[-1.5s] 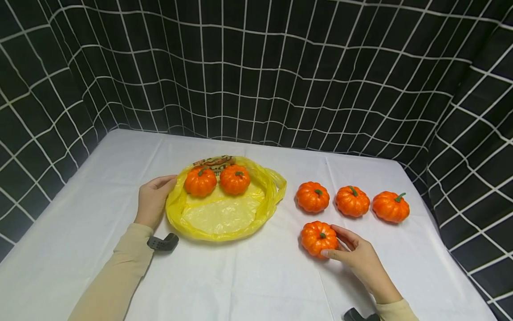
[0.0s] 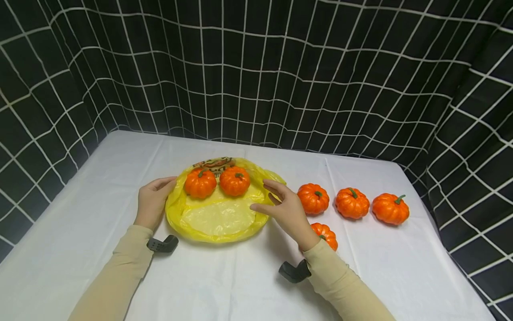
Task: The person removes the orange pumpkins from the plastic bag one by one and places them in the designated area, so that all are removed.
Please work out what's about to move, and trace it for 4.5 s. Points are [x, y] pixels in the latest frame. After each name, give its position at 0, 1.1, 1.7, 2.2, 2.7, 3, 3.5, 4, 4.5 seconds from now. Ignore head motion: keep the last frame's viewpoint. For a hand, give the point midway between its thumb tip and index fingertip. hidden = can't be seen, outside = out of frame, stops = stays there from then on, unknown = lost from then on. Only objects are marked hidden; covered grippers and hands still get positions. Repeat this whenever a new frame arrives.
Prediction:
small orange pumpkin: [234, 182] [234, 181] [234, 181] [234, 182] [233, 185] [235, 189] [252, 191] [269, 198] [299, 200]
right hand: [269, 190] [252, 179] [251, 178] [252, 178] [251, 181] [254, 185] [272, 188] [288, 195] [315, 197]

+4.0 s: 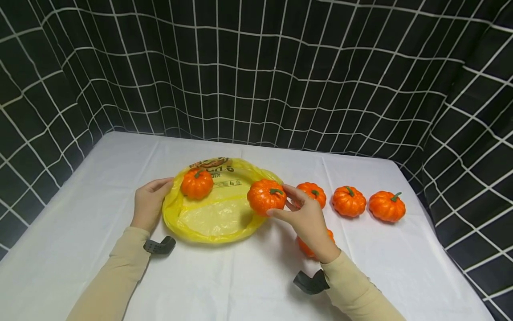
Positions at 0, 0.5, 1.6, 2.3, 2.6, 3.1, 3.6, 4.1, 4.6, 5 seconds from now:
small orange pumpkin: [266, 198] [295, 199] [343, 215] [361, 230] [364, 235] [365, 239] stops
right hand: [285, 194] [311, 196] [356, 211] [371, 224] [374, 227] [375, 231] [376, 233] [377, 235] [380, 229] [351, 211]

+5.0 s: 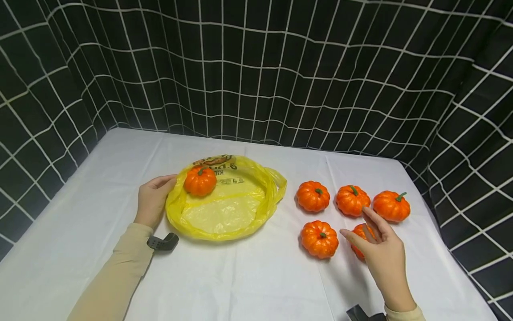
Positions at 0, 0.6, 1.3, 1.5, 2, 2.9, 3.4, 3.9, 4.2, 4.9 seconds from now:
small orange pumpkin: [200, 181] [200, 181] [200, 181] [200, 181] [200, 181] [201, 180] [201, 181] [206, 185] [218, 186] [249, 191]
right hand: [355, 211] [306, 194] [260, 180] [247, 178] [230, 173] [220, 175] [221, 177] [227, 180] [236, 182] [268, 187]

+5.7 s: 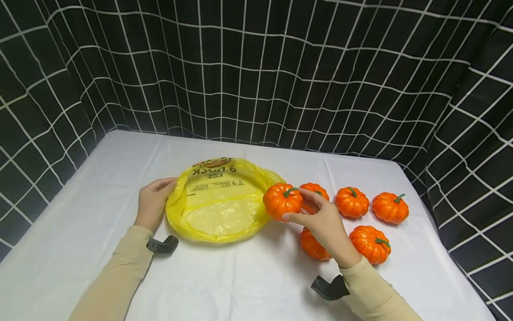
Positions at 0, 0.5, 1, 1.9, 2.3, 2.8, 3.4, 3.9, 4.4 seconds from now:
small orange pumpkin: [283, 202] [304, 206] [328, 210] [372, 218] [387, 221] [410, 230] [416, 241] [413, 245] hidden
right hand: [299, 197] [321, 201] [342, 204] [383, 213] [397, 216] [416, 223] [421, 234] [419, 237] unknown

